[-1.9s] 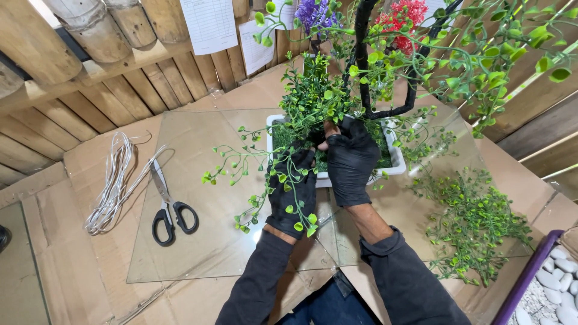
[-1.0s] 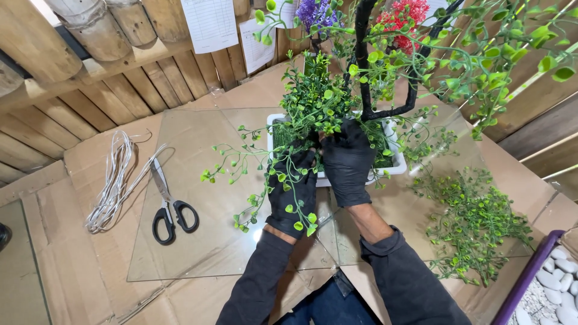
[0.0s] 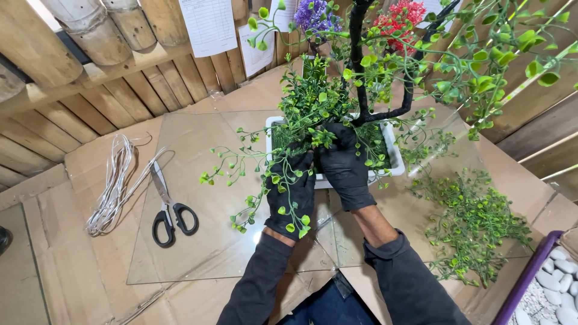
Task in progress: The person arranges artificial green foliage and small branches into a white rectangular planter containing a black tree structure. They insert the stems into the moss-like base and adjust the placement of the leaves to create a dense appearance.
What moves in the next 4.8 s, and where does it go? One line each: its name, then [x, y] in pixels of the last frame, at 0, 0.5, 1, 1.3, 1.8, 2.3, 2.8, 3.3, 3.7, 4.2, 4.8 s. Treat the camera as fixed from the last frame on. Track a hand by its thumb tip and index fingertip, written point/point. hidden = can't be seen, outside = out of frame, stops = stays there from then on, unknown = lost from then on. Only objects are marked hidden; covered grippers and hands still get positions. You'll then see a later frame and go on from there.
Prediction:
small green artificial foliage sprig: [321, 136] [323, 141] [327, 142] [331, 142] [337, 141] [337, 134] [326, 137] [325, 135] [331, 120] stops
left hand: [314, 166]/[310, 154] [312, 168]/[311, 152] [313, 169]/[310, 153] [311, 168]/[309, 151] [312, 169]/[310, 154] [314, 162]/[310, 148] [312, 149]/[306, 145] [314, 145]/[304, 140] [309, 151]/[304, 147] [315, 156]/[310, 151] [315, 159]/[311, 146]
right hand: [315, 145]/[325, 130] [316, 145]/[321, 127] [314, 135]/[318, 124] [316, 137]/[320, 122] [323, 136]/[323, 123] [322, 137]/[326, 128] [315, 142]/[330, 140] [322, 144]/[324, 147] [326, 123]/[324, 145] [321, 125]/[318, 137] [327, 134]/[321, 132]

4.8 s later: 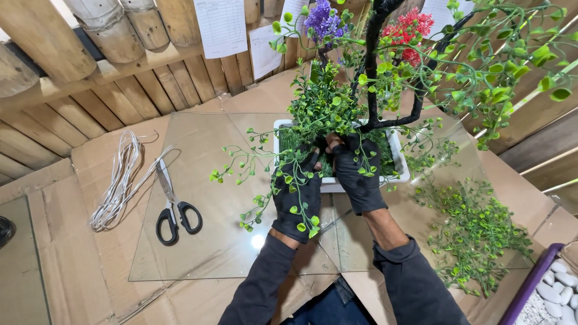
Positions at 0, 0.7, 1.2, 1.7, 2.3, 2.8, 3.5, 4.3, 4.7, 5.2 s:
left hand: [324, 163]/[321, 150] [322, 167]/[320, 148] [323, 168]/[322, 150] [318, 169]/[321, 157] [318, 168]/[321, 157] [319, 177]/[324, 164] [322, 178]/[323, 166] [325, 181]/[319, 171] [328, 181]/[324, 169] [331, 180]/[327, 169]
right hand: [336, 140]/[331, 138] [324, 146]/[332, 143] [327, 146]/[340, 144] [322, 150]/[331, 143] [348, 174]/[355, 164] [402, 223]/[393, 234] [393, 227]/[391, 228] stops

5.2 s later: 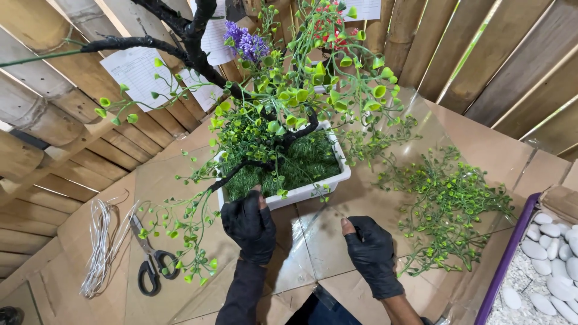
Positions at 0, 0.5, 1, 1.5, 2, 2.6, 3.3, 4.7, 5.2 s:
left hand: [260, 201]/[257, 190] [278, 202]/[270, 197] [281, 202]/[268, 194] [281, 205]/[269, 194] [282, 205]/[270, 194] [280, 205]/[268, 194] [272, 205]/[259, 191] [274, 206]/[261, 190] [251, 200]/[247, 186]
right hand: [345, 223]/[347, 223] [345, 224]/[346, 225] [345, 225]/[345, 225] [340, 222]/[346, 226] [341, 224]/[346, 225] [341, 221]/[346, 225] [338, 226]/[340, 231] [329, 221]/[331, 226] [337, 221]/[340, 224]

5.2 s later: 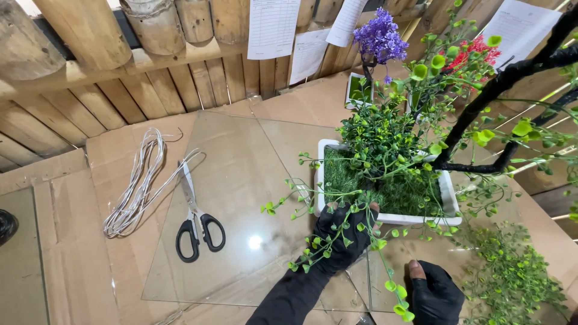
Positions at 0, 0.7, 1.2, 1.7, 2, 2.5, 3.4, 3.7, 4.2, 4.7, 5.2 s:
left hand: [372, 215]/[374, 199] [383, 224]/[380, 204] [387, 226]/[382, 207] [387, 227]/[381, 207] [387, 228]/[382, 208] [384, 245]/[391, 224] [392, 246]/[401, 238] [398, 252]/[411, 240] [396, 248]/[413, 242] [382, 243]/[402, 236] [373, 245]/[387, 238]

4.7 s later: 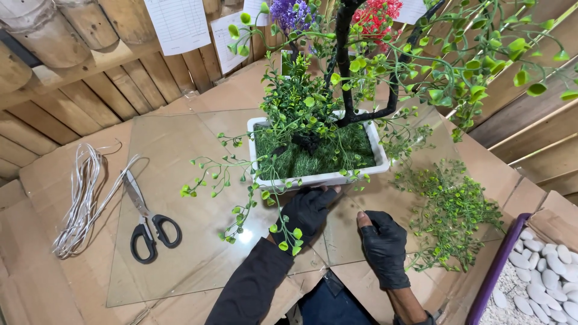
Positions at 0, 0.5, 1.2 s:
left hand: [324, 201]/[337, 190] [321, 206]/[330, 196] [323, 206]/[326, 201]

